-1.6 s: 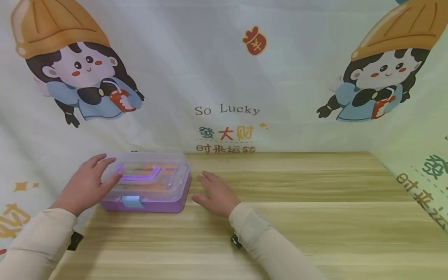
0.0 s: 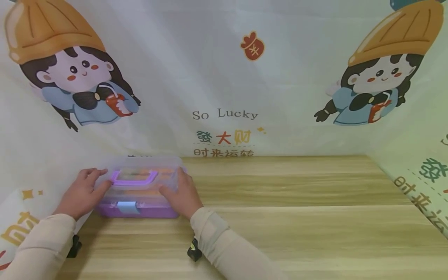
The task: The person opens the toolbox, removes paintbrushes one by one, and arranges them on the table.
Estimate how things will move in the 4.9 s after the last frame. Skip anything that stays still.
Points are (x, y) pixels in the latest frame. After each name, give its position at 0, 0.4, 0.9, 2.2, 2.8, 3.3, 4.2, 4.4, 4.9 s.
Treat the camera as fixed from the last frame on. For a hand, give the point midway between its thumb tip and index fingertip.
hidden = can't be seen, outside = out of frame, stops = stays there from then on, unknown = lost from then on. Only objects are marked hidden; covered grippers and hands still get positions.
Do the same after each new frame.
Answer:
purple toolbox with clear lid: (139, 187) (140, 188) (150, 189) (178, 193) (191, 195) (203, 194) (228, 191) (233, 191) (240, 190)
left hand: (112, 173) (114, 174) (122, 176) (152, 180) (165, 183) (179, 181) (205, 183) (209, 184) (216, 185)
right hand: (169, 173) (172, 174) (182, 175) (211, 179) (224, 180) (236, 179) (258, 177) (262, 176) (270, 176)

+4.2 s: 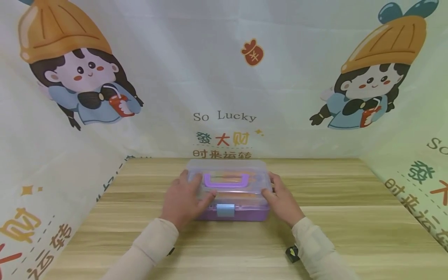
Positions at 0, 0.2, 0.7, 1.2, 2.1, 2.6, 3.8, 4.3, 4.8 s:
purple toolbox with clear lid: (227, 191) (231, 190) (238, 189) stops
left hand: (204, 182) (208, 183) (215, 184) (219, 184) (232, 192) (231, 194) stops
right hand: (256, 177) (260, 176) (267, 176) (262, 177) (248, 182) (247, 187) (241, 196) stops

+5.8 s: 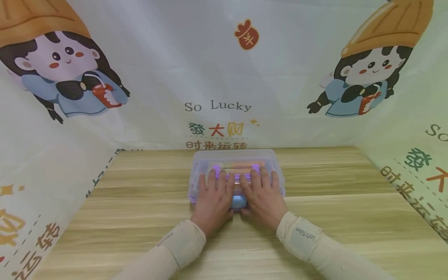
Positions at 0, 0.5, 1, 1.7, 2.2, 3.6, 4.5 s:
left hand: (227, 188) (228, 188) (228, 188) (229, 190) (229, 192) (221, 186) (218, 183)

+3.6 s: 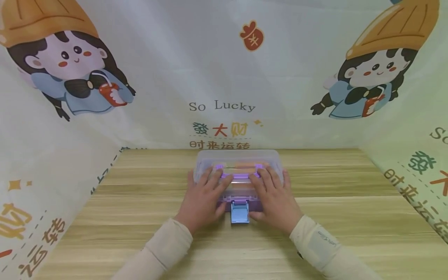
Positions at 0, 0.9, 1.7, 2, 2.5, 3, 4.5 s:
purple toolbox with clear lid: (239, 181) (238, 184) (240, 191) (241, 194) (242, 192) stops
left hand: (224, 186) (221, 182) (223, 177) (224, 183) (226, 188) stops
right hand: (242, 191) (248, 186) (252, 177) (254, 170) (255, 154) (255, 143) (238, 164)

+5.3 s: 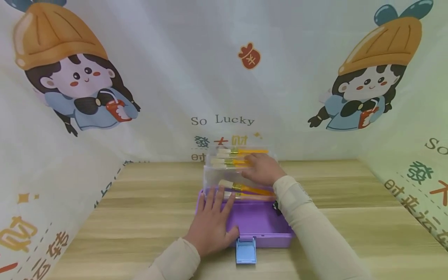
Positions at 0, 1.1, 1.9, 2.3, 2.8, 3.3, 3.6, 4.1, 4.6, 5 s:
orange-handled paintbrush: (246, 188) (245, 189) (245, 188) (246, 187) (246, 187) (248, 183) (250, 182) (249, 182) (251, 176) (253, 174)
right hand: (236, 163) (234, 178) (235, 183) (236, 183) (236, 184) (237, 181) (238, 180) (238, 179) (240, 175) (243, 172)

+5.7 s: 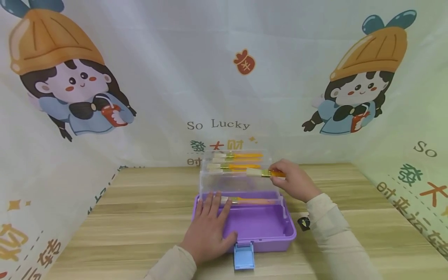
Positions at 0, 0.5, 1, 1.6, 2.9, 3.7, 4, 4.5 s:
orange-handled paintbrush: (275, 173) (301, 174) (310, 186) (311, 191) stops
right hand: (261, 172) (286, 172) (295, 183) (295, 188) (244, 183) (229, 191) stops

